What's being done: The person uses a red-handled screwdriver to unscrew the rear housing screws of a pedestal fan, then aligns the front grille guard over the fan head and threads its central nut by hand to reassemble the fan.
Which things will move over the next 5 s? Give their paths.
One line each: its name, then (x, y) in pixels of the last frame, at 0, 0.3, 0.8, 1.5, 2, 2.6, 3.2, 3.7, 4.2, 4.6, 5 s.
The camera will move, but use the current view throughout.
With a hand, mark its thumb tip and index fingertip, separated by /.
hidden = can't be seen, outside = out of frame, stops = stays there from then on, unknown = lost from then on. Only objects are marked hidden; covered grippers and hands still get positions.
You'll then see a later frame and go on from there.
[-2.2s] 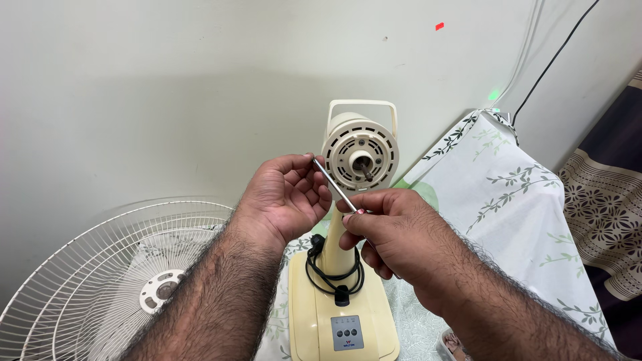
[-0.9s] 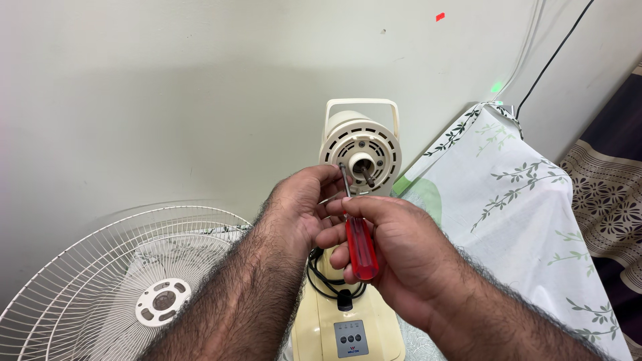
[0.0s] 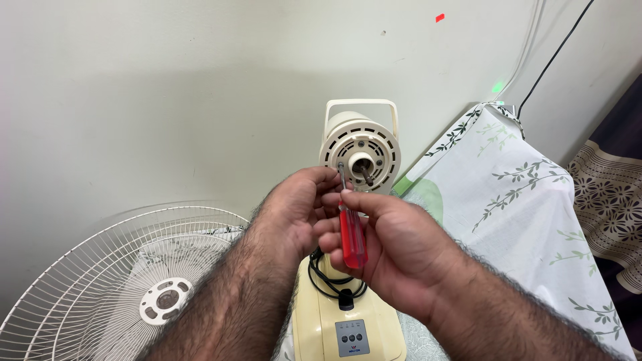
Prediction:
red-handled screwdriver: (348, 214) (347, 203) (343, 201) (348, 203) (350, 202) (350, 210) (352, 202) (348, 209) (357, 206) stops
left hand: (331, 172)/(343, 181) (331, 180)/(346, 189) (339, 176)/(347, 189) (343, 171)/(352, 190) (335, 184)/(349, 201) (355, 172)/(352, 201) (337, 181)/(353, 205) (355, 167)/(355, 203) (342, 187)/(367, 203) (356, 171)/(355, 204) (331, 172)/(360, 202)
right hand: (350, 194)/(326, 208) (356, 186)/(333, 202) (363, 192)/(342, 210) (356, 196)/(349, 223) (359, 203)/(332, 209) (355, 190)/(352, 222) (362, 204)/(337, 221) (359, 192)/(356, 228) (366, 209)/(345, 226) (371, 189)/(352, 232) (365, 202)/(348, 216)

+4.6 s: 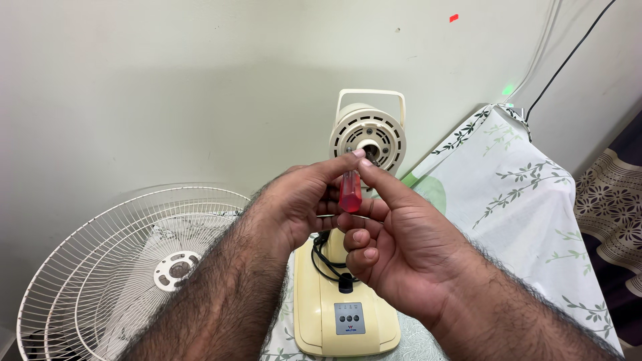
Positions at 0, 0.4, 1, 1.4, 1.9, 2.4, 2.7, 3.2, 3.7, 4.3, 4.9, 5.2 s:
red-handled screwdriver: (351, 179) (354, 178) (353, 181) (356, 177) (354, 178) (366, 185) (364, 172) (363, 192) (363, 175) (365, 196) (364, 173) (351, 177)
left hand: (356, 150)/(354, 182) (334, 150)/(359, 180) (366, 153)/(352, 183) (340, 145)/(357, 183) (345, 153)/(355, 183) (357, 150)/(359, 185) (345, 151)/(355, 179) (370, 160)/(352, 193) (348, 160)/(359, 181) (381, 156)/(359, 195) (348, 154)/(363, 184) (360, 146)/(351, 180)
right hand: (368, 165)/(349, 202) (362, 176)/(345, 187) (362, 164)/(351, 198) (361, 175)/(342, 188) (359, 162)/(344, 196) (369, 172)/(351, 194) (369, 166)/(352, 167) (363, 168)/(353, 202) (368, 170)/(349, 169) (364, 175)/(355, 207) (368, 167)/(352, 168) (366, 155)/(343, 196)

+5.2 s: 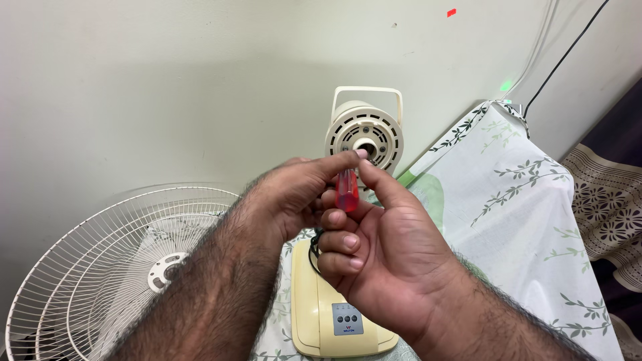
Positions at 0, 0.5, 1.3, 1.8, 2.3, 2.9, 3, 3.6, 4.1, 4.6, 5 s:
red-handled screwdriver: (347, 178) (355, 180) (356, 205) (357, 180) (350, 186) (356, 179) (356, 178) (358, 184) (356, 189) (350, 181) (337, 174)
left hand: (356, 146)/(348, 181) (354, 143)/(357, 188) (375, 165)/(355, 195) (342, 153)/(355, 184) (362, 158)/(353, 188) (345, 142)/(357, 188) (342, 145)/(355, 185) (356, 153)/(357, 185) (368, 160)/(358, 186) (342, 143)/(355, 177) (334, 148)/(354, 166)
right hand: (363, 157)/(339, 200) (357, 172)/(340, 187) (352, 177)/(346, 218) (361, 168)/(348, 176) (356, 177)/(330, 207) (362, 178)/(352, 195) (361, 176)/(352, 189) (361, 154)/(338, 197) (365, 176)/(352, 204) (365, 178)/(336, 206) (450, 144)/(443, 170)

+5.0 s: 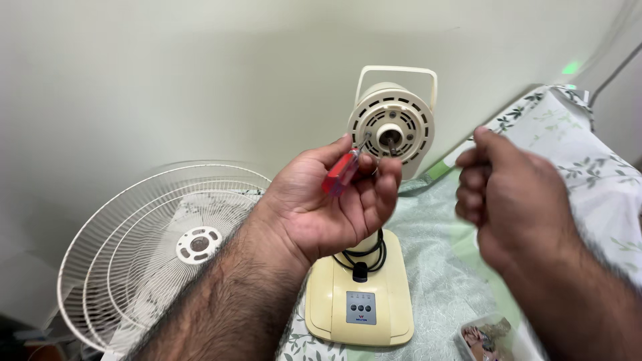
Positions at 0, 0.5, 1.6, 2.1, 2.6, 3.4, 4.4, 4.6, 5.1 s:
red-handled screwdriver: (347, 163) (372, 165) (373, 175) (371, 150) (356, 162) (369, 157) (365, 161) (374, 142) (347, 171)
small metal screw: (368, 135) (382, 134) (380, 135) (380, 133) stops
left hand: (347, 136)/(365, 157) (370, 145)/(376, 166) (374, 158)/(408, 165) (368, 176)/(365, 199) (353, 152)/(387, 170) (379, 189)/(355, 210) (368, 179)/(366, 192) (373, 184)/(354, 188) (342, 167)/(371, 171)
right hand: (482, 136)/(471, 166) (424, 75)/(415, 79) (431, 78)/(416, 79) stops

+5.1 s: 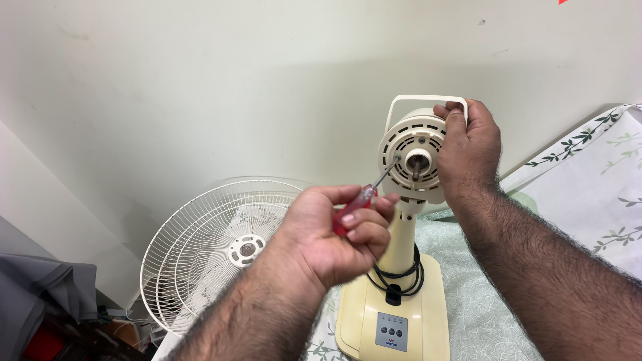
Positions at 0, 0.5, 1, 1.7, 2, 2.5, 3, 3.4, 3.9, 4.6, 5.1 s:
red-handled screwdriver: (365, 196) (380, 191) (378, 188) (381, 186) (389, 186) (377, 189) (372, 190) (393, 171) (375, 194) (395, 164) (374, 185)
left hand: (361, 192)/(387, 196) (381, 201)/(390, 225) (374, 182)/(392, 207) (382, 177)/(390, 184) (387, 186)/(397, 211) (366, 186)/(398, 200) (375, 188)/(382, 198) (396, 209)/(374, 219) (368, 194)/(383, 202) (393, 222)/(376, 215) (365, 180)/(404, 189)

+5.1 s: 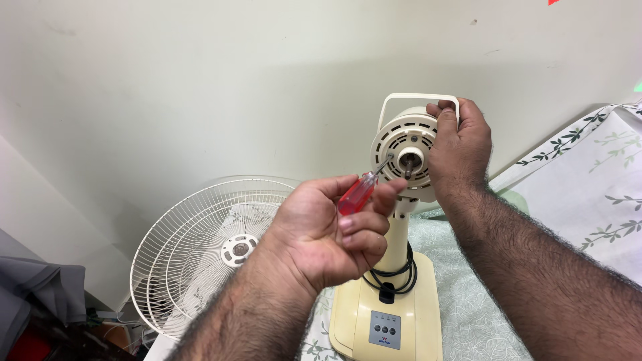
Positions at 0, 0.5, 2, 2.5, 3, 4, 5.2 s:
red-handled screwdriver: (365, 183) (378, 197) hidden (360, 189) (385, 179) (376, 189) (371, 191)
left hand: (356, 178)/(395, 186) (376, 181)/(391, 208) (384, 210)/(369, 215) (361, 179)/(378, 192) (390, 194)/(402, 215) (375, 179)/(399, 183) (369, 183)/(399, 191)

